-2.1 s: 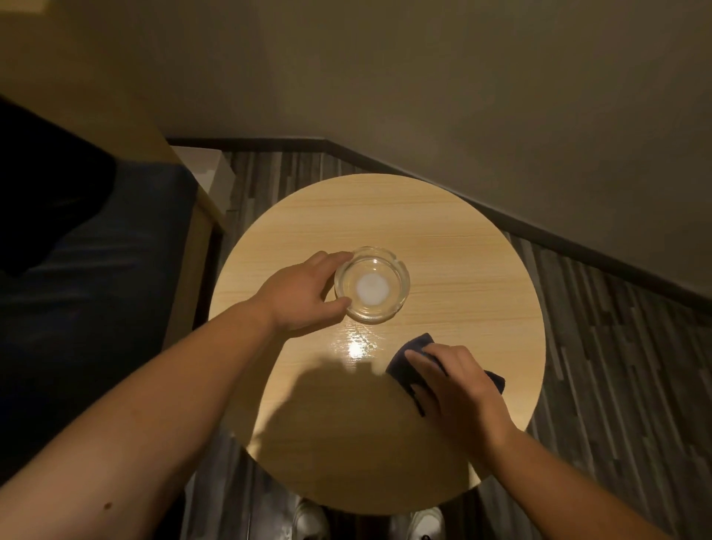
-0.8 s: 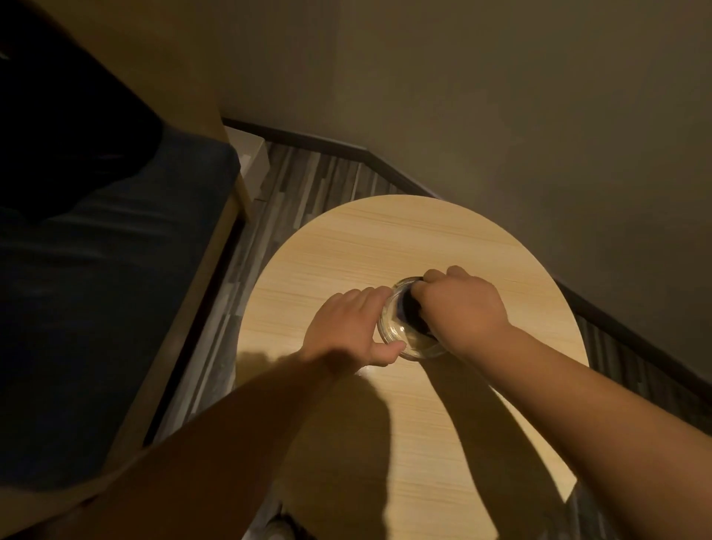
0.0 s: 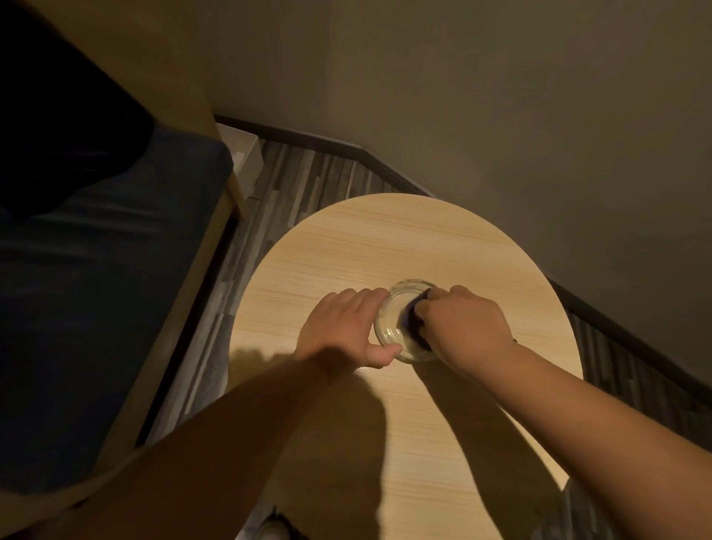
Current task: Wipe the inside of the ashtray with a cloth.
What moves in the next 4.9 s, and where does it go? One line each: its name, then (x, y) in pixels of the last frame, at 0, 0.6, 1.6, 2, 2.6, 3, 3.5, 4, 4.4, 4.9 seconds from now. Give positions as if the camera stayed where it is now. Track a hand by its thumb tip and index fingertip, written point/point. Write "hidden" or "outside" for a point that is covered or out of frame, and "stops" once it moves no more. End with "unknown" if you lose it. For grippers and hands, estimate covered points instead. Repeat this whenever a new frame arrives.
clear glass ashtray: (412, 322) (413, 321) (410, 326) (414, 327) (415, 325) (414, 325) (412, 325) (429, 344) (432, 347) (427, 350)
dark blue cloth: (418, 318) (409, 325) (401, 330) (418, 322) (467, 308) (436, 311) (427, 347) (428, 312) (430, 307) (456, 349)
left hand: (396, 345)/(383, 293) (396, 343)/(385, 296) (394, 350)/(383, 304) (397, 350)/(387, 302) (401, 352)/(386, 306) (400, 351)/(385, 303) (404, 352)/(380, 306) (392, 289)/(385, 279) (411, 307)/(400, 308) (404, 318)/(392, 316)
right hand: (422, 321)/(416, 311) (416, 331)/(408, 321) (402, 341)/(397, 335) (424, 323)/(416, 314) (476, 271)/(475, 272) (442, 288)/(434, 306) (439, 337)/(445, 341) (441, 308)/(438, 291) (433, 307)/(436, 294) (462, 342)/(471, 348)

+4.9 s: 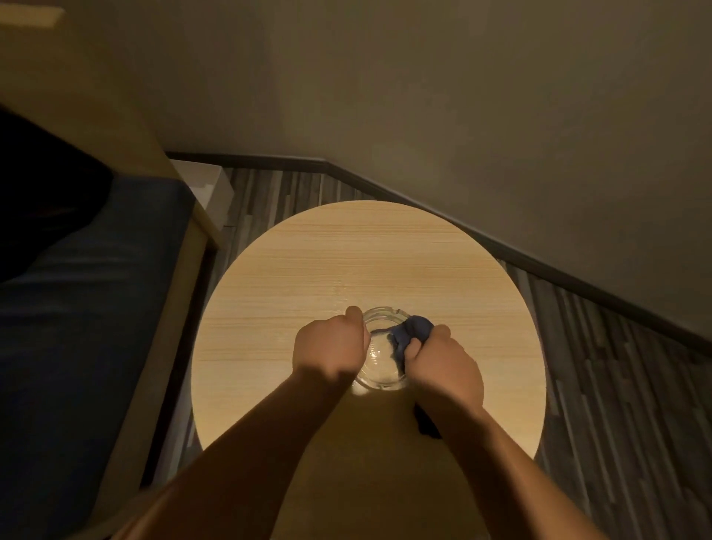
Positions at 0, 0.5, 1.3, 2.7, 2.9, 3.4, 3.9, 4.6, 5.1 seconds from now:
clear glass ashtray: (383, 349) (407, 352) (399, 349) (410, 354) (413, 345) (408, 354) (409, 358) (380, 375) (378, 376)
dark blue cloth: (412, 343) (390, 323) (417, 331) (402, 322) (399, 317) (429, 336) (438, 377) (467, 364) (491, 395)
left hand: (357, 322)/(347, 321) (377, 324)/(363, 321) (365, 330)/(356, 329) (389, 313)/(377, 309) (383, 315)/(370, 312) (376, 330)/(369, 327) (373, 334)/(370, 325) (366, 336)/(352, 336) (363, 416)/(346, 342)
right hand: (415, 336)/(427, 340) (400, 315)/(390, 300) (426, 330)/(433, 324) (409, 317)/(405, 303) (409, 309)/(399, 298) (442, 342)/(439, 329) (442, 359)/(453, 357) (470, 382)/(465, 349) (380, 458)/(412, 366)

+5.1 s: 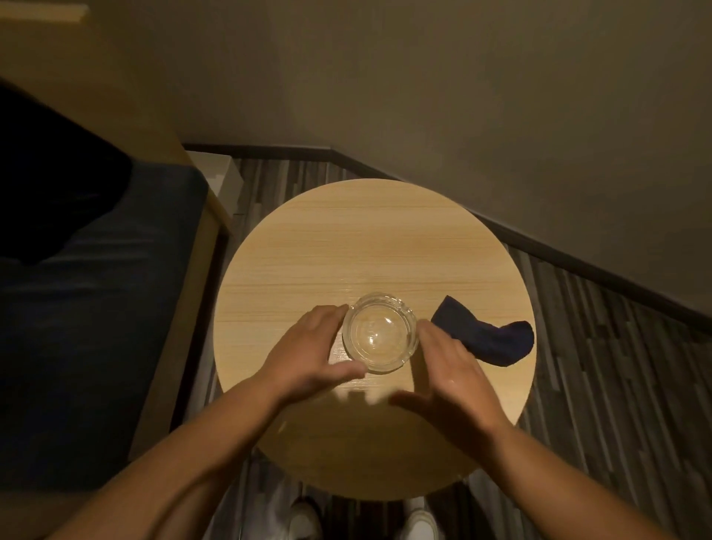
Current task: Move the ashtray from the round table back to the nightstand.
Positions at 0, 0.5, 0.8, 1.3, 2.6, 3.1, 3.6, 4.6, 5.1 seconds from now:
clear glass ashtray: (380, 332) (380, 331) (380, 329) (355, 153) hidden hidden hidden hidden hidden
left hand: (367, 365)/(352, 304) (368, 372)/(359, 299) (375, 374)/(364, 296) (331, 312)/(294, 61) unknown
right hand: (383, 398)/(411, 320) (370, 376)/(411, 301) (366, 376)/(405, 293) (324, 328)/(446, 29) unknown

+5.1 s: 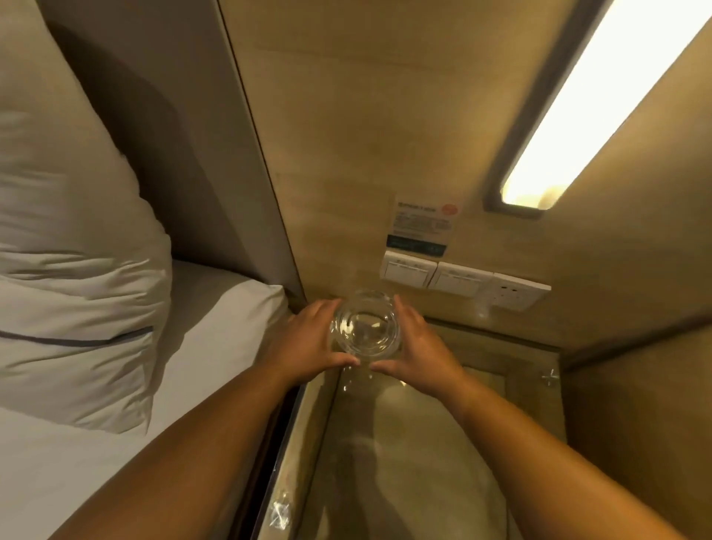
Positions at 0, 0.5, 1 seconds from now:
clear glass ashtray: (366, 327) (352, 322) (345, 319)
left hand: (361, 362)/(347, 297) (346, 349)/(337, 299) (340, 344)/(332, 300)
right hand: (367, 367)/(395, 291) (352, 352)/(374, 294) (344, 347)/(363, 294)

